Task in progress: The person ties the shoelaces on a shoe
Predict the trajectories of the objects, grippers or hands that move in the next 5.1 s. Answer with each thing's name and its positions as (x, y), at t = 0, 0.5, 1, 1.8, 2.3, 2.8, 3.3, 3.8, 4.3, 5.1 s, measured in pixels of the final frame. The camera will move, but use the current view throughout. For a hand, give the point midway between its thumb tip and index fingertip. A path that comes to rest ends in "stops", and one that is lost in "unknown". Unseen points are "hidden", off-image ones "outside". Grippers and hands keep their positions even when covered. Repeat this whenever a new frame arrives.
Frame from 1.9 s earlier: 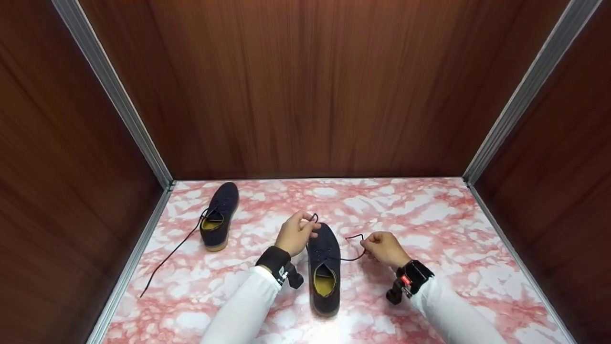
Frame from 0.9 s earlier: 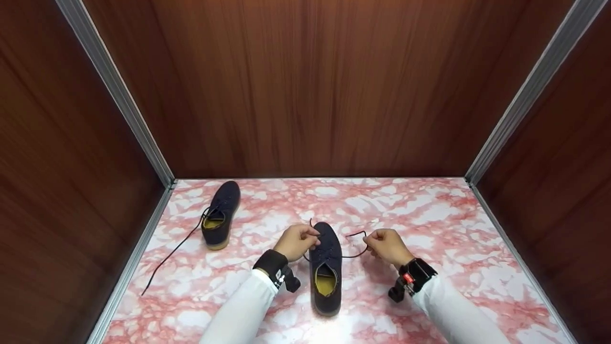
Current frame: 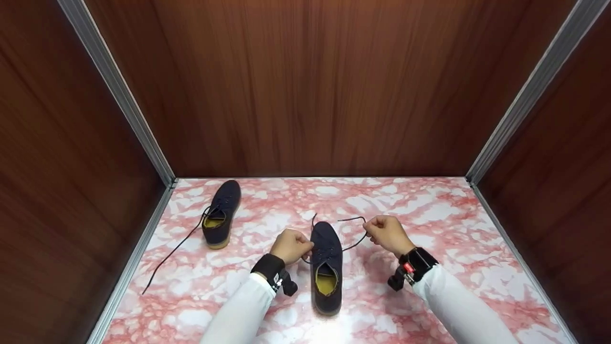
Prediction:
left hand: (316, 245) (314, 248) (310, 250) (313, 247) (316, 245) (316, 245) (319, 243) (319, 242) (317, 243) (297, 239)
right hand: (369, 225) (357, 217) (334, 212) (336, 235) (326, 258) (331, 264) (327, 261) (327, 262) (327, 260) (333, 248)

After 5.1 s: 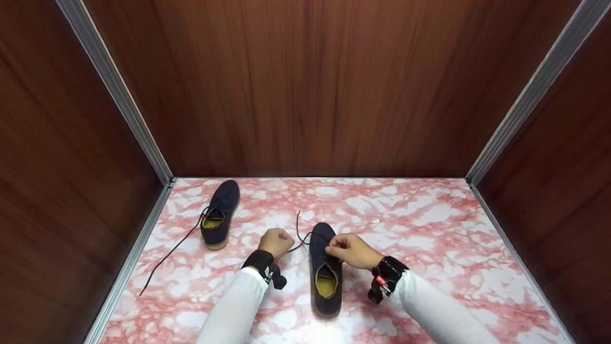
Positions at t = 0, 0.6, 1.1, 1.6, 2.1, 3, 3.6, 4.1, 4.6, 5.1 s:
left hand: (297, 240) (305, 246) (305, 246) (298, 240) (301, 241) (332, 272) (316, 245) (320, 252) (322, 264) (325, 247)

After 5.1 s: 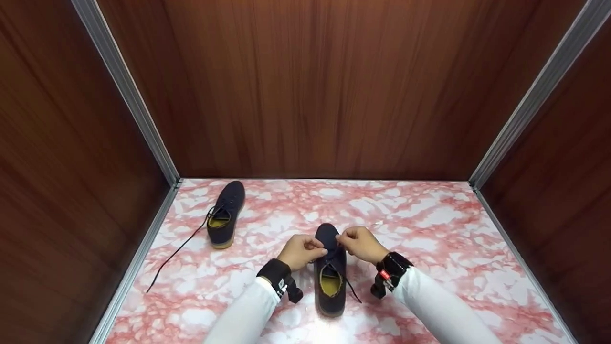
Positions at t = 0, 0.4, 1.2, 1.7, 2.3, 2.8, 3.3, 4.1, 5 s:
right hand: (344, 240) (342, 235) (338, 232) (348, 226) (343, 257) (339, 266) (345, 258) (348, 256) (343, 251)

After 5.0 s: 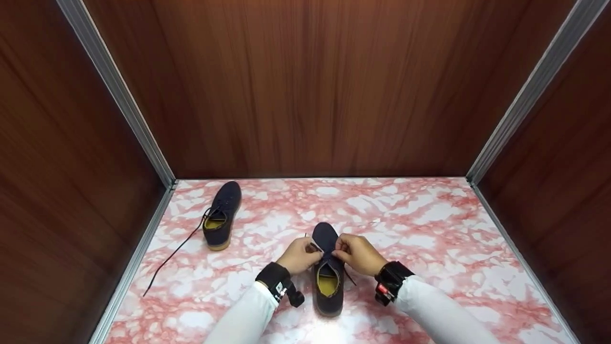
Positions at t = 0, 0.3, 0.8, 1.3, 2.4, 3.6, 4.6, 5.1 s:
right hand: (340, 250) (335, 247) (338, 251) (337, 250) (335, 249) (334, 249) (333, 266) (336, 264)

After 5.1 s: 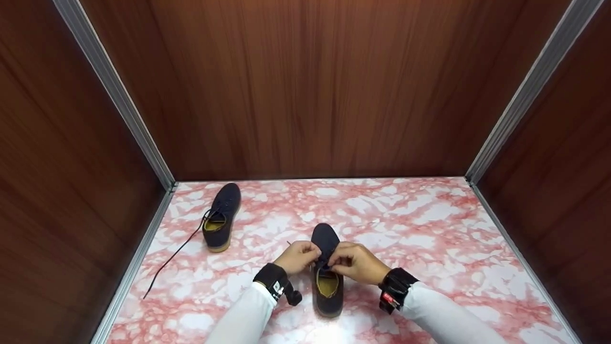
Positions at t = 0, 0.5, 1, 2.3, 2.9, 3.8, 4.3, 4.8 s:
left hand: (325, 252) (321, 251) (312, 250) (322, 251) (317, 248) (310, 250) stops
right hand: (335, 264) (344, 252) (349, 246) (347, 247) (350, 247) (356, 250) stops

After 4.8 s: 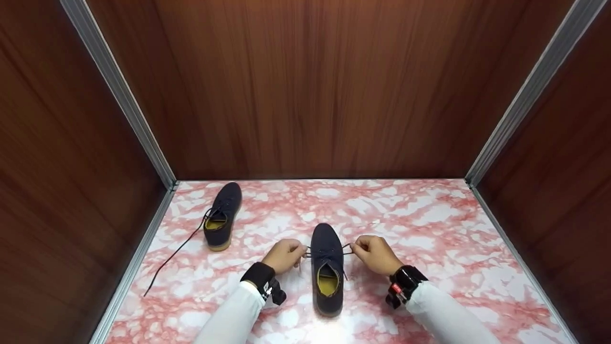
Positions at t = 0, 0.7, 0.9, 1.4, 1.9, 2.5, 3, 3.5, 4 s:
right hand: (359, 247) (355, 248) (357, 249) (361, 248) (366, 244) (367, 246) (371, 245) stops

